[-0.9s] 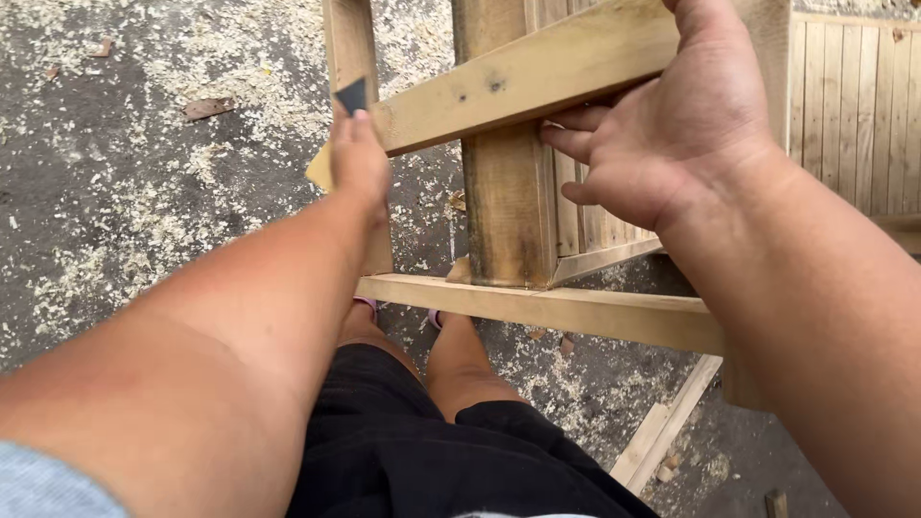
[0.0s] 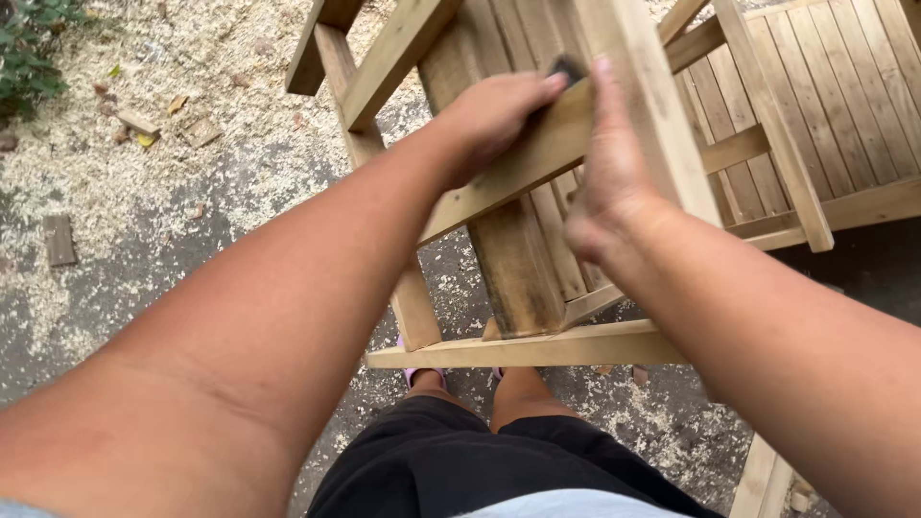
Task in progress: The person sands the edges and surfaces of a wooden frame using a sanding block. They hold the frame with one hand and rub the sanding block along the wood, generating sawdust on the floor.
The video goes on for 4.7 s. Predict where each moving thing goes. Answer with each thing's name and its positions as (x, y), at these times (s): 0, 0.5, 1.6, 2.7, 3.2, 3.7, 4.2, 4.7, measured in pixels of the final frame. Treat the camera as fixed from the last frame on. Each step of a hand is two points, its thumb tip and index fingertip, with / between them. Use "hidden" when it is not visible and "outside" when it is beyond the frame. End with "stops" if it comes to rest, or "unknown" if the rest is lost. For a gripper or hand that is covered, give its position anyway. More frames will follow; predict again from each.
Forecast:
black and yellow sandpaper: (561, 73) (432, 173) (435, 164) (539, 99) (557, 238) (593, 176) (587, 166) (584, 168)
left hand: (553, 84)/(562, 109) (448, 169)/(461, 168) (425, 178)/(427, 193) (575, 78)/(588, 83) (529, 225)/(544, 217) (537, 157)/(559, 140) (546, 139)/(568, 130) (532, 129)/(552, 123)
right hand: (601, 66)/(572, 95) (604, 71)/(582, 104) (597, 53)/(570, 117) (657, 161)/(742, 73) (658, 175)/(702, 118) (661, 176)/(671, 135) (647, 172)/(696, 117) (653, 177)/(699, 121)

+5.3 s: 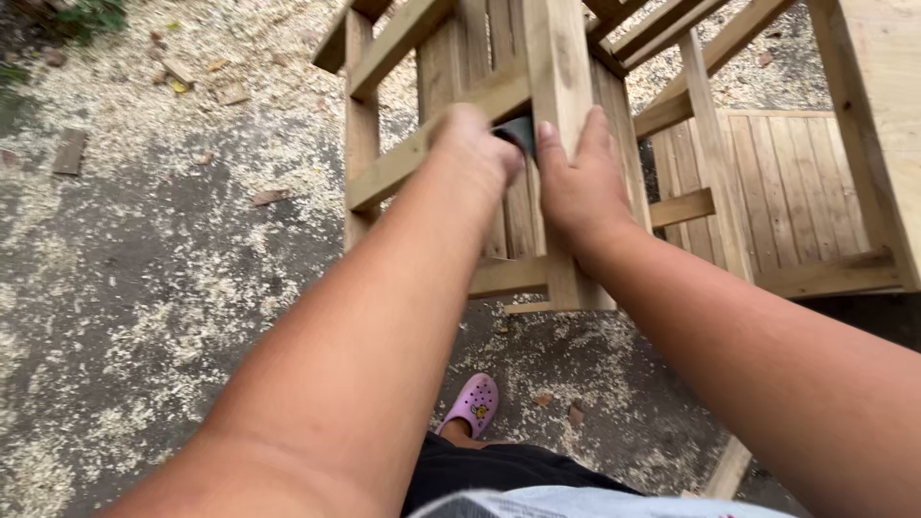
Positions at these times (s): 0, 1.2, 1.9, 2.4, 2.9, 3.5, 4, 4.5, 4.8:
black and yellow sandpaper: (511, 135) (485, 271) (462, 285) (486, 278) (444, 267) (407, 292) (348, 299) (317, 298) (373, 296)
left hand: (488, 93)/(507, 98) (540, 256)/(530, 239) (501, 291)/(499, 260) (532, 285)/(528, 257) (491, 272)/(494, 249) (441, 292)/(436, 270) (363, 288)/(375, 286) (336, 298)/(352, 297) (370, 297)/(370, 290)
right hand: (544, 123)/(598, 102) (562, 188)/(574, 209) (562, 220)/(563, 216) (642, 225)/(545, 224) (543, 299)/(523, 276) (440, 282)/(441, 272) (454, 261)/(458, 262) (427, 266)/(439, 277) (404, 267)/(412, 278)

